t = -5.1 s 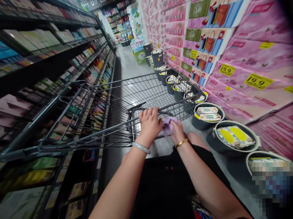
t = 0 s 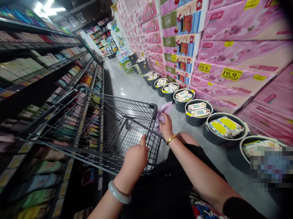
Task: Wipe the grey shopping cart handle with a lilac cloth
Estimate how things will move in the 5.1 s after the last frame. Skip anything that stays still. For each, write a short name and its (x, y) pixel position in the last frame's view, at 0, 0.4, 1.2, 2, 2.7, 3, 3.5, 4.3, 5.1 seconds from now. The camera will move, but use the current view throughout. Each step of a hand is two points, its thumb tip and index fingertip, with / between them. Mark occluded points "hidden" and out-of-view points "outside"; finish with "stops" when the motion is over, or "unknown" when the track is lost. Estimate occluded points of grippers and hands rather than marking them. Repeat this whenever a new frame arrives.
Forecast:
grey wire shopping cart: (110, 129) (110, 129) (104, 137) (103, 130) (105, 125) (106, 124) (107, 122) (105, 124) (103, 126)
lilac cloth: (163, 116) (158, 130) (148, 158) (149, 164) (141, 148) (144, 152) (146, 146) (144, 149) (146, 141)
left hand: (145, 148)/(142, 136) (144, 146)/(143, 135) (134, 174)/(132, 177) (137, 152)/(134, 157) (128, 155)/(126, 159) (123, 157)/(122, 152) (138, 136)/(133, 141) (118, 148)/(117, 155) (136, 138)/(133, 136)
right hand: (162, 122)/(160, 115) (157, 138)/(157, 132) (146, 169)/(143, 161) (150, 159)/(149, 152) (142, 146)/(142, 139) (146, 146)/(147, 140) (147, 142)/(147, 135) (148, 143)/(148, 138) (148, 136)/(147, 132)

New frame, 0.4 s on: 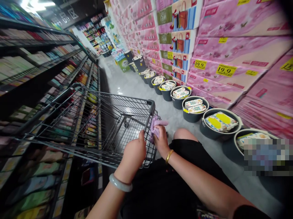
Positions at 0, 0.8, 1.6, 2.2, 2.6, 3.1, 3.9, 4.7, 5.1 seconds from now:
grey wire shopping cart: (108, 127) (101, 134) (101, 128) (102, 123) (103, 122) (105, 120) (102, 122) stops
lilac cloth: (156, 127) (146, 153) (148, 159) (140, 145) (142, 148) (145, 142) (143, 145) (144, 137) (137, 139)
left hand: (143, 142)/(141, 131) (133, 169)/(131, 172) (135, 148)/(133, 152) (126, 151)/(124, 155) (122, 154)/(121, 149) (136, 133)/(132, 138) (117, 145)/(116, 152) (134, 134)/(132, 132) (123, 143)/(123, 150)
right hand: (155, 134)/(155, 128) (145, 163)/(142, 156) (148, 154)/(148, 147) (140, 142)/(141, 136) (144, 143)/(145, 136) (145, 138)/(145, 132) (146, 139)/(146, 134) (146, 133)/(145, 129) (137, 139)/(135, 135)

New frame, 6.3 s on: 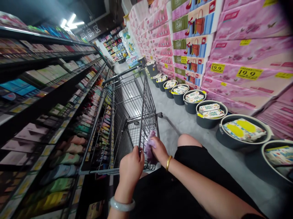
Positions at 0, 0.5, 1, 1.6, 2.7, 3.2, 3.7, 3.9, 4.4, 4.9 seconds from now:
grey wire shopping cart: (128, 120) (128, 122) (128, 121) (126, 123) (134, 126) (136, 126) (134, 126) (135, 126) (136, 122) (138, 120)
lilac cloth: (150, 145) (151, 150) (150, 141) (146, 140) (153, 133) (152, 138) (153, 132) (147, 147) (152, 132) (154, 127)
left hand: (141, 151)/(139, 154) (141, 153)/(139, 156) (141, 153)/(138, 156) (136, 155)/(134, 157) (132, 177)/(131, 179) (131, 179)/(131, 178) (137, 162)/(135, 166) (133, 159)/(132, 164) (130, 156)/(128, 160) (131, 148)/(129, 154)
right hand: (151, 144)/(148, 141) (152, 145)/(151, 139) (149, 143)/(147, 138) (146, 139)/(146, 137) (152, 134)/(154, 124) (155, 137)/(152, 129) (155, 130)/(154, 123) (150, 145)/(145, 138) (154, 130)/(152, 123) (155, 125)/(153, 119)

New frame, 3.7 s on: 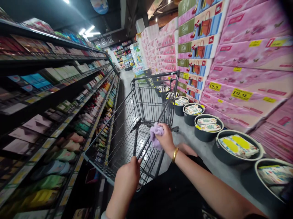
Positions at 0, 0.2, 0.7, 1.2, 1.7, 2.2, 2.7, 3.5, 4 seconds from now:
grey wire shopping cart: (139, 128) (139, 128) (141, 124) (143, 123) (142, 121) (142, 120) (141, 118) (142, 118) (143, 120)
lilac cloth: (156, 134) (149, 148) (155, 136) (156, 131) (155, 129) (172, 107) (160, 119) (155, 124) (141, 144)
left hand: (138, 161)/(136, 165) (135, 158)/(133, 163) (132, 155)/(130, 160) (134, 148)/(131, 153) (146, 132)/(143, 137) (143, 131)/(139, 136) (148, 126)/(144, 125) (152, 121)/(150, 122) (132, 143)/(129, 143)
right hand: (158, 134)/(158, 126) (152, 147)/(148, 140) (156, 133)/(155, 127) (157, 129)/(157, 123) (156, 127)/(156, 121) (174, 103)/(177, 100) (162, 116)/(162, 113) (156, 122)/(157, 118) (142, 145)/(141, 138)

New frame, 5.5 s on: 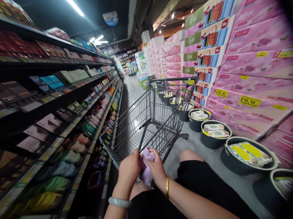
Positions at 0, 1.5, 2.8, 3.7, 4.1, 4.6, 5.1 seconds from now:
grey wire shopping cart: (147, 128) (148, 128) (157, 128) (158, 132) (154, 132) (155, 133) (158, 131)
lilac cloth: (147, 164) (151, 141) (154, 147) (185, 137) (182, 138) (194, 134) (194, 136)
left hand: (140, 155)/(138, 158) (138, 156)/(134, 158) (131, 157)/(130, 142) (149, 152)/(150, 146) (170, 140)/(165, 129) (170, 141)/(169, 138) (166, 143)/(164, 140)
right hand: (146, 159)/(147, 152) (150, 140)/(146, 136) (156, 146)/(149, 143) (188, 134)/(181, 128) (187, 138)/(179, 132) (196, 133)/(190, 126) (197, 134)/(191, 129)

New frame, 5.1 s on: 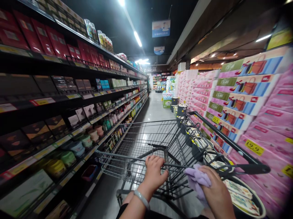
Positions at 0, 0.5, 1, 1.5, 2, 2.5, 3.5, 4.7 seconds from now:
grey wire shopping cart: (163, 155) (160, 157) (161, 156) (161, 156) (162, 158) (165, 167) (159, 157) (159, 160)
lilac cloth: (198, 179) (177, 182) (176, 170) (163, 171) (168, 185) (170, 198) (155, 185) (152, 182)
left hand: (166, 171)/(165, 167) (179, 206)/(170, 166) (172, 177)/(173, 164) (161, 182)/(164, 172) (163, 194)/(165, 185) (166, 205)/(165, 196) (158, 182)/(152, 179) (154, 177)/(151, 176)
right hand: (202, 180)/(197, 170) (177, 178)/(177, 169) (187, 170)/(184, 170) (185, 171)/(186, 176) (184, 179)/(184, 184) (182, 194)/(186, 200) (156, 173)/(159, 173) (155, 169)/(161, 173)

